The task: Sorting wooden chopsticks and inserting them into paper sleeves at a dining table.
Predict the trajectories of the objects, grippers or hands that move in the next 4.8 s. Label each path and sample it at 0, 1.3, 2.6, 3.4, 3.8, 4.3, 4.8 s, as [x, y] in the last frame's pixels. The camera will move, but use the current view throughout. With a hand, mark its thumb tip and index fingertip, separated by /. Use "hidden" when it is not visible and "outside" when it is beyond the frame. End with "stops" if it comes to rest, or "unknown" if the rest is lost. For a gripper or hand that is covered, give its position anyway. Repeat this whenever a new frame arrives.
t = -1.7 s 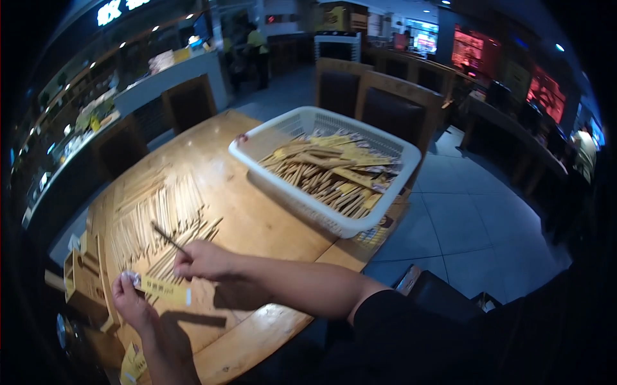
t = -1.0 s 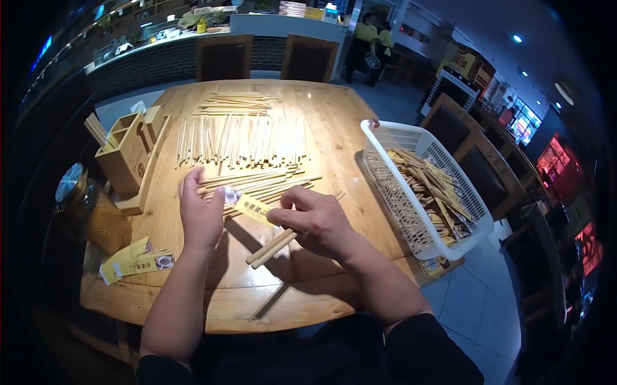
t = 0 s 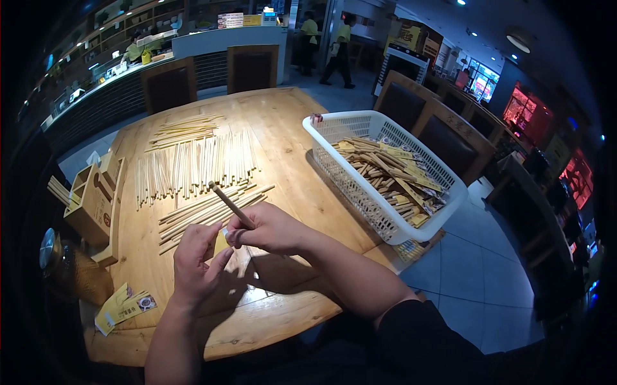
pair of wooden chopsticks: [241, 216] [280, 200] [268, 196] [255, 212] [235, 240] [225, 247] [275, 138]
yellow paper sleeve: [220, 244] [217, 242] [212, 264] [212, 255] [214, 258] [195, 263] [251, 97]
left hand: [231, 251]/[221, 224] [233, 245]/[224, 222] [224, 256]/[225, 239] [218, 259]/[213, 264] [218, 264]/[212, 266] [210, 251]/[206, 250] [193, 233]/[182, 206]
right hand: [230, 237]/[232, 240] [279, 164]/[262, 184] [263, 167]/[254, 202] [291, 155]/[267, 172] [237, 200]/[232, 210] [226, 208]/[228, 224] [286, 160]/[281, 168]

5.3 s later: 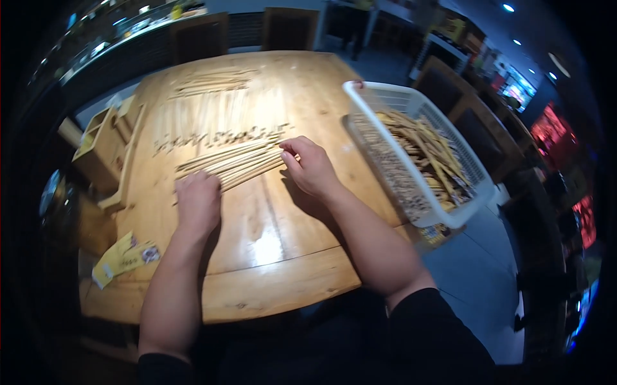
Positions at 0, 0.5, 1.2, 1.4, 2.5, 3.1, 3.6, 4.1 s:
pair of wooden chopsticks: [251, 172] [251, 172] [247, 174] [256, 172] [274, 155] [280, 153] [244, 172] [234, 165]
left hand: [218, 189]/[216, 189] [219, 195]/[218, 197] [219, 185]/[218, 186] [231, 188]/[229, 190] [263, 204]/[270, 192] [240, 254]/[231, 249] [150, 260]/[138, 255] [135, 247]/[129, 244]
right hand: [288, 150]/[288, 142] [273, 186]/[268, 173] [271, 185]/[270, 170] [287, 163]/[289, 159] [261, 188]/[258, 189] [259, 185]/[262, 185] [253, 189]/[255, 203] [245, 191]/[251, 190]

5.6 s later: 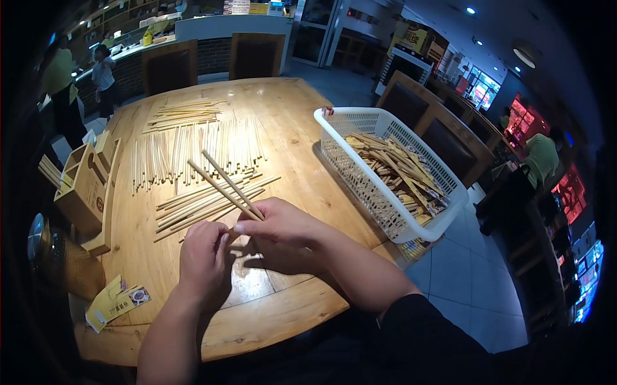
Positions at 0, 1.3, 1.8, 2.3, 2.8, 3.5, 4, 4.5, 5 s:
pair of wooden chopsticks: [243, 201] [241, 200] [241, 198] [243, 207] [239, 212] [235, 206] [269, 176] [284, 178] [280, 186]
yellow paper sleeve: [229, 234] [238, 234] [240, 234] [215, 250] [214, 253] [216, 256] [212, 253] [204, 248] [205, 255]
left hand: [228, 238]/[227, 235] [240, 246]/[236, 236] [242, 244]/[238, 231] [249, 250]/[242, 243] [249, 248]/[246, 233] [247, 246]/[242, 231] [240, 243]/[232, 231] [233, 234]/[223, 222] [238, 237]/[229, 227]
right hand: [240, 228]/[244, 231] [246, 232]/[248, 235] [248, 231]/[253, 239] [253, 233]/[260, 239] [253, 236]/[255, 239] [248, 235]/[249, 234] [261, 194]/[260, 206] [270, 171]/[262, 186] [259, 186]/[255, 202]

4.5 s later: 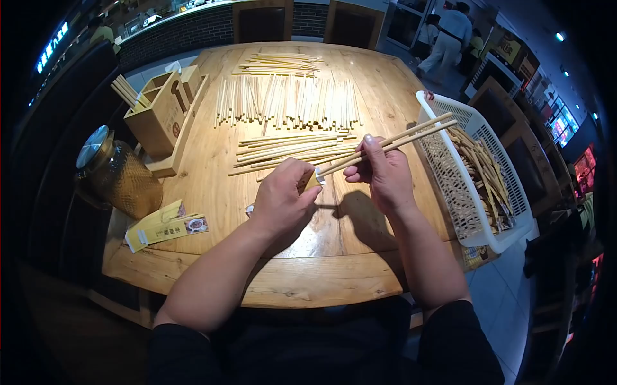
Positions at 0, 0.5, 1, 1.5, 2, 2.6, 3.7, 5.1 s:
pair of wooden chopsticks: [386, 145] [379, 152] [374, 150] [371, 168] [360, 173] [316, 176] [305, 194] hidden
yellow paper sleeve: [286, 193] [286, 200] [296, 201] [297, 209] [294, 209] [247, 195] [249, 197] hidden
left hand: [317, 187]/[311, 173] [321, 192]/[315, 179] [316, 193]/[314, 199] [318, 197]/[314, 206] [313, 198]/[311, 204] [296, 187]/[287, 182] [302, 197]/[299, 193] [284, 189]/[281, 183]
right hand: [374, 134]/[360, 148] [359, 146]/[349, 161] [353, 148]/[343, 164] [424, 121]/[406, 132] [400, 126]/[392, 146] [373, 138]/[365, 153] [322, 183]/[321, 184] [339, 176]/[337, 169]

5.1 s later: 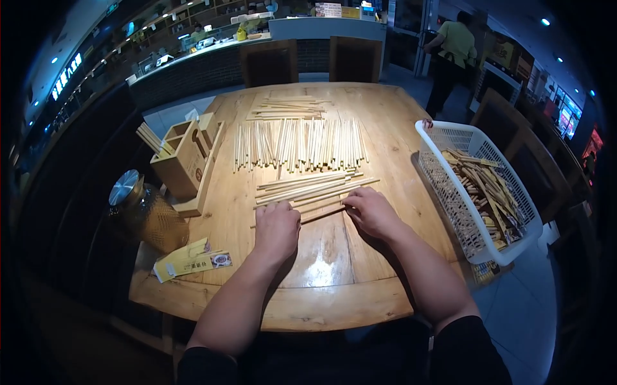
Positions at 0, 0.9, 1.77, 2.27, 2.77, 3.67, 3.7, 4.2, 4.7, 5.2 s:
pair of wooden chopsticks: [319, 210] [351, 194] [345, 195] [345, 210] [379, 203] [361, 198] [359, 197] [359, 196] [366, 176] [363, 177]
yellow paper sleeve: [195, 265] [195, 265] [195, 265] [195, 265] [195, 265] [189, 260] [187, 259] [191, 223] [314, 179] [303, 194]
left hand: [299, 225]/[297, 220] [318, 231]/[317, 233] [333, 249]/[331, 248] [340, 257]/[337, 262] [352, 280]/[350, 271] [220, 257]/[210, 249] [218, 255]/[208, 248] [206, 217]/[206, 217] [270, 166]/[271, 170] [271, 186]/[261, 184]
right hand: [349, 209]/[347, 203] [369, 179]/[362, 175] [345, 192]/[344, 198] [349, 195]/[351, 175] [361, 208]/[366, 198] [344, 192]/[353, 202] [343, 192]/[351, 203] [346, 187]/[344, 194] [343, 195]/[342, 205] [341, 199]/[342, 205]

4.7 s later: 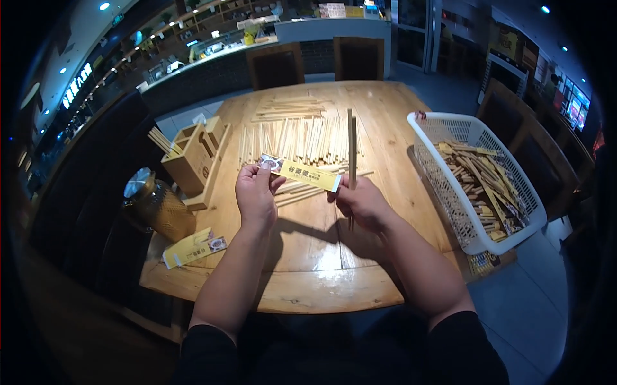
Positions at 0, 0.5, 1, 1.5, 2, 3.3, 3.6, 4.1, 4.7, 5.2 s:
pair of wooden chopsticks: [352, 168] [347, 170] [338, 172] [342, 172] [337, 179] [365, 177] [366, 174] [353, 178] [334, 198] [343, 199]
yellow paper sleeve: [302, 173] [290, 186] [299, 209] [312, 211] [312, 215] [309, 213] [309, 218] [302, 235] [300, 227] [307, 216]
left hand: [263, 163]/[264, 167] [265, 181]/[257, 180] [329, 218]/[326, 199] [333, 218]/[331, 202] [332, 221]/[329, 207] [323, 218]/[318, 205] [314, 213]/[316, 211] [315, 218]/[315, 222] [309, 216]/[308, 217] [304, 218]/[298, 219]
right hand: [329, 187]/[328, 196] [327, 190]/[328, 197] [328, 203]/[334, 209] [331, 203]/[338, 207] [333, 209]/[338, 215] [346, 167]/[341, 186] [341, 170]/[337, 190] [326, 183]/[324, 202] [357, 160]/[360, 169] [372, 144]/[348, 158]

